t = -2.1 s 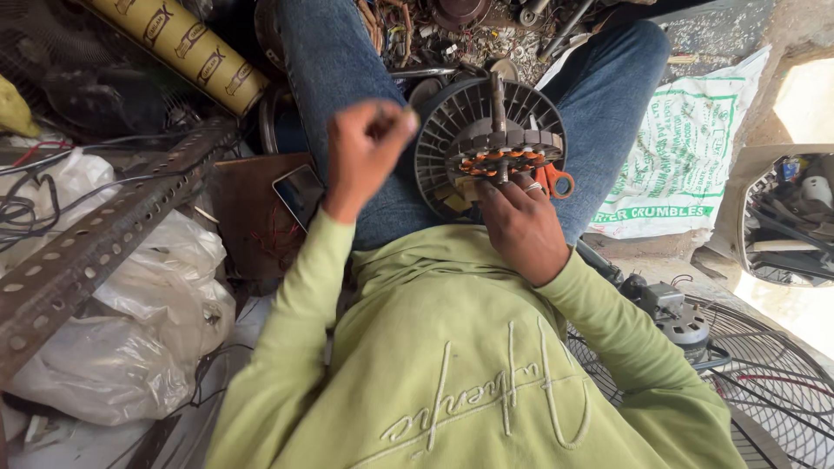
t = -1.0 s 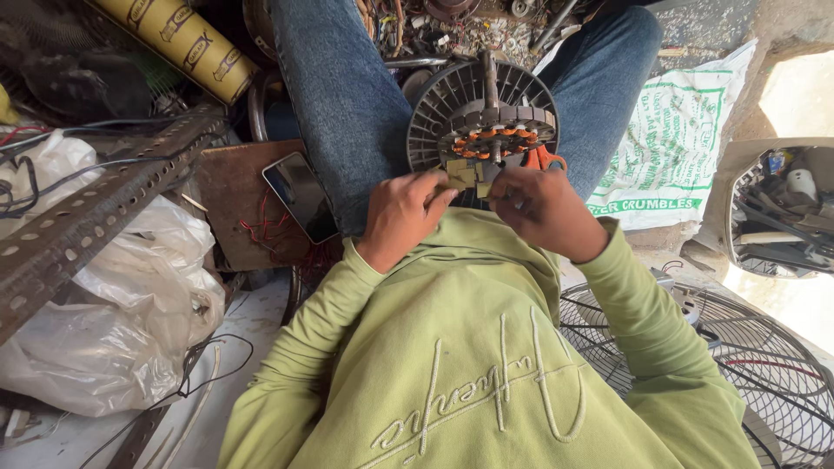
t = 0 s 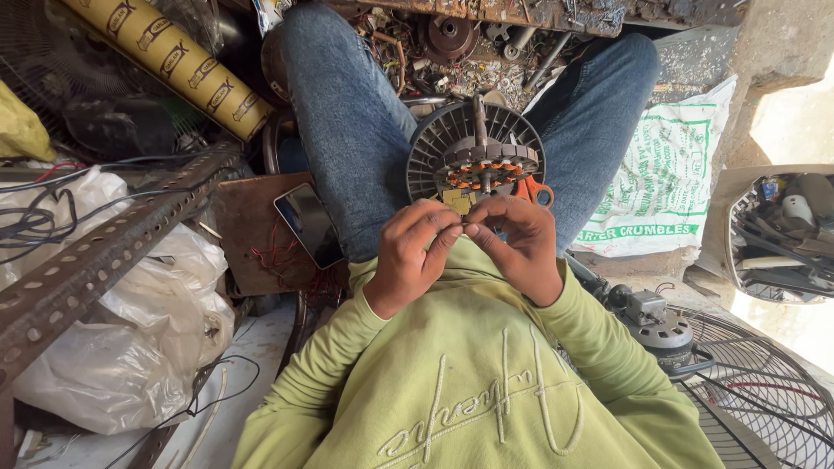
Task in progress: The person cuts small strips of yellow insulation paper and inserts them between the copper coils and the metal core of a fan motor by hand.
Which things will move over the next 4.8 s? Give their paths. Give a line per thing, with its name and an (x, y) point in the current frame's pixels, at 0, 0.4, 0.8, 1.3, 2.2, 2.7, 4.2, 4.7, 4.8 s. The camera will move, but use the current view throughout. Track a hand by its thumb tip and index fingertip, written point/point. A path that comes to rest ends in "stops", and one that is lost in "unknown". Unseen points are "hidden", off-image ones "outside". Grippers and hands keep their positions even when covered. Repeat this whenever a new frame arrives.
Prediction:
small yellow insulation paper strip: (464, 221) (479, 201) (483, 196) (485, 193) (476, 221) (474, 203) (519, 143) (475, 179) (468, 186)
left hand: (459, 226)/(454, 219) (474, 205)/(468, 211) (477, 198)/(472, 205) (475, 193)/(474, 204) (476, 222)/(467, 219) (472, 213)/(469, 211) (459, 142)/(459, 130) (471, 186)/(458, 177) (472, 192)/(461, 190)
right hand: (470, 230)/(473, 222) (488, 206)/(491, 198) (486, 205)/(495, 189) (490, 202)/(495, 189) (485, 222)/(482, 213) (484, 212)/(484, 207) (528, 149)/(542, 144) (489, 190)/(488, 180) (478, 198)/(479, 185)

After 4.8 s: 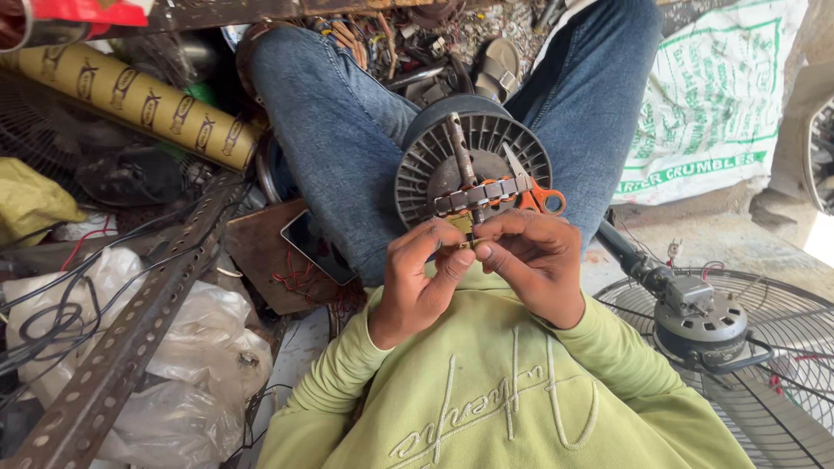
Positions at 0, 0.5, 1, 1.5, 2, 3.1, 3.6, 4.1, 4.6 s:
small yellow insulation paper strip: (470, 241) (483, 244) (481, 240) (492, 238) (541, 220) (475, 246) (477, 241) (487, 226) (496, 213)
left hand: (473, 255)/(462, 250) (476, 245)/(472, 243) (480, 247)/(473, 250) (465, 247)/(463, 242) (435, 249)/(433, 241) (473, 257)/(468, 258) (474, 240)/(471, 246) (475, 212)/(477, 187) (456, 217)/(447, 192)
right hand: (484, 249)/(483, 235) (490, 250)/(493, 235) (492, 246)/(496, 234) (507, 234)/(510, 227) (559, 217)/(566, 206) (484, 249)/(485, 236) (474, 255)/(489, 227) (504, 232)/(532, 196) (503, 221)/(510, 207)

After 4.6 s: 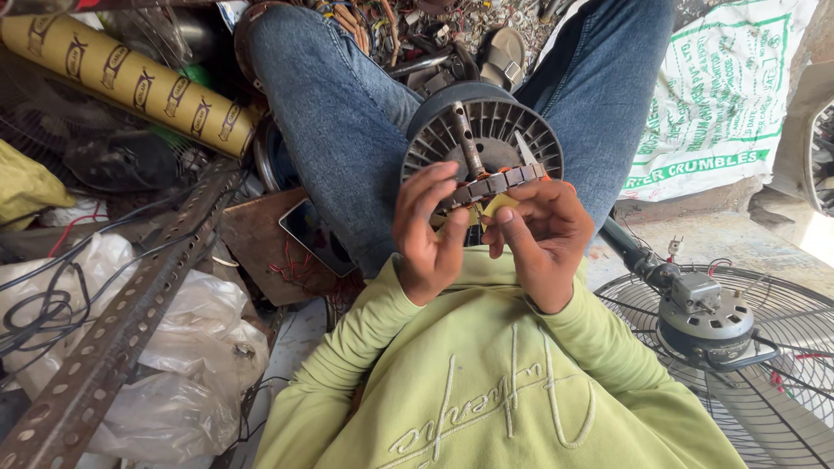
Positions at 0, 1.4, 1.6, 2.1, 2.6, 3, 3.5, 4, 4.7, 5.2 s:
small yellow insulation paper strip: (500, 205) (468, 272) (470, 275) (477, 290) (470, 296) (465, 290) (469, 287) (481, 294) (481, 304) (485, 298)
left hand: (460, 209)/(452, 183) (465, 281)/(474, 274) (465, 285)/(460, 281) (473, 302)/(468, 296) (468, 304)/(462, 299) (449, 284)/(465, 283) (466, 294)/(457, 291) (472, 302)/(467, 295) (476, 307)/(469, 305) (477, 306)/(474, 300)
right hand: (507, 214)/(515, 199) (492, 278)/(488, 272) (484, 273)/(484, 259) (490, 292)/(487, 278) (483, 296)/(479, 290) (483, 294)/(474, 299) (478, 284)/(477, 278) (494, 285)/(486, 280) (486, 297)/(483, 294) (494, 291)/(485, 291)

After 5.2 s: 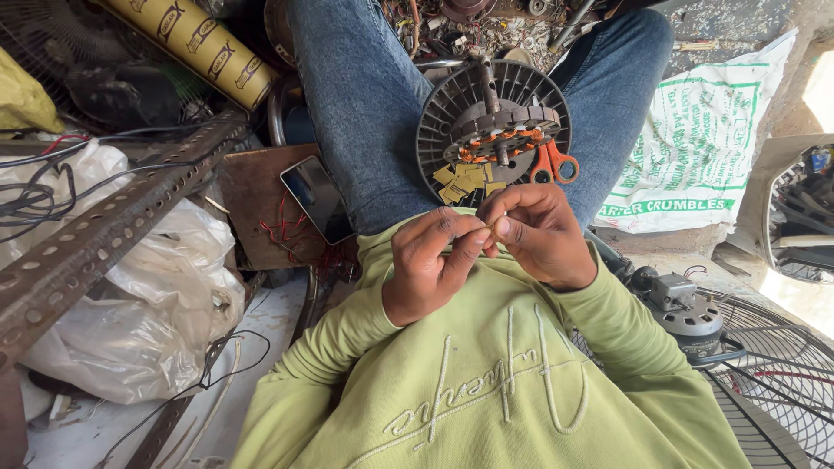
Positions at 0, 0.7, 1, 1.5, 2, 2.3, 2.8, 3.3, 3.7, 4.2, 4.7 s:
small yellow insulation paper strip: (491, 228) (479, 225) (476, 224) (477, 204) (475, 206) (479, 213) (487, 221) (487, 213) (480, 212) (479, 216) (478, 219)
left hand: (483, 231)/(481, 225) (480, 220)/(473, 219) (471, 210)/(471, 217) (457, 202)/(461, 199) (467, 209)/(462, 208) (470, 208)/(467, 207) (479, 217)/(474, 214) (486, 217)/(479, 214) (473, 210)/(469, 208) stops
right hand: (501, 224)/(490, 227) (485, 216)/(490, 219) (481, 216)/(488, 219) (491, 202)/(492, 194) (487, 208)/(486, 198) (489, 213)/(484, 205) (497, 220)/(491, 216) (495, 213)/(493, 209) (488, 216)/(484, 213) stops

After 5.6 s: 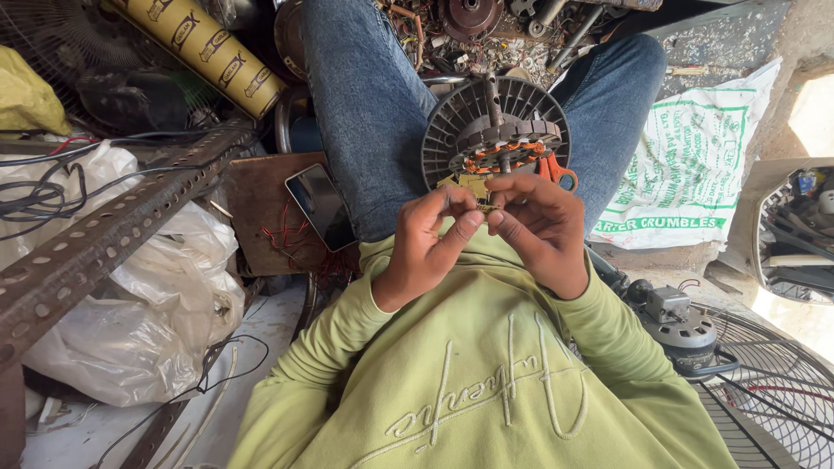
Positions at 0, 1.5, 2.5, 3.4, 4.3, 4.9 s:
small yellow insulation paper strip: (486, 211) (490, 166) (493, 133) (503, 133) (508, 115) (508, 119)
left hand: (480, 216)/(472, 210) (477, 168)/(475, 163) (484, 116)/(505, 92) (502, 137)/(497, 105) (503, 136)/(485, 91) (507, 142)/(489, 93)
right hand: (494, 219)/(492, 197) (495, 180)/(507, 164) (502, 149)/(516, 145) (510, 139)/(536, 130) (515, 137)/(535, 124) (518, 141)/(534, 122)

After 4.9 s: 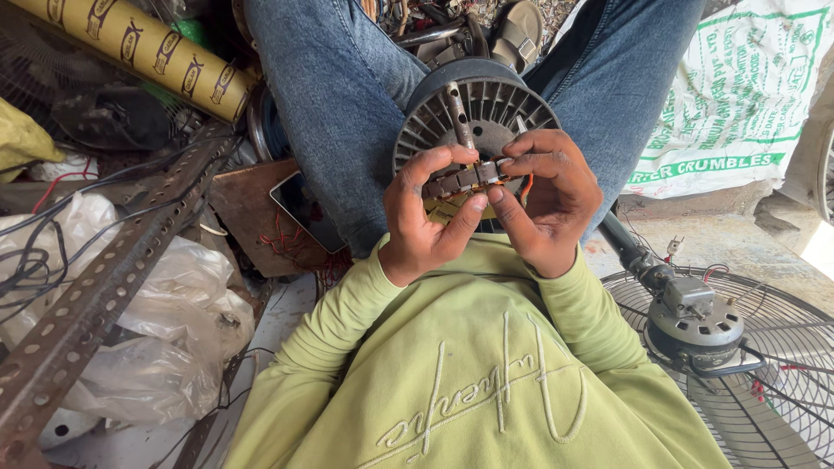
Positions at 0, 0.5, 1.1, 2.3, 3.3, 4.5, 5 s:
small yellow insulation paper strip: (477, 171) (474, 167) (475, 163) (466, 166) (458, 157) hidden hidden
left hand: (479, 194)/(449, 153) (475, 194)/(437, 141) (444, 172)/(434, 132) (442, 174)/(446, 149) (431, 151)/(439, 125) (457, 272)/(448, 285) (447, 284)/(448, 273)
right hand: (492, 192)/(508, 171) (494, 191)/(509, 168) (469, 184)/(492, 181) (473, 177)/(500, 170) (471, 176)/(494, 167) (477, 246)/(478, 236) (458, 296)/(463, 284)

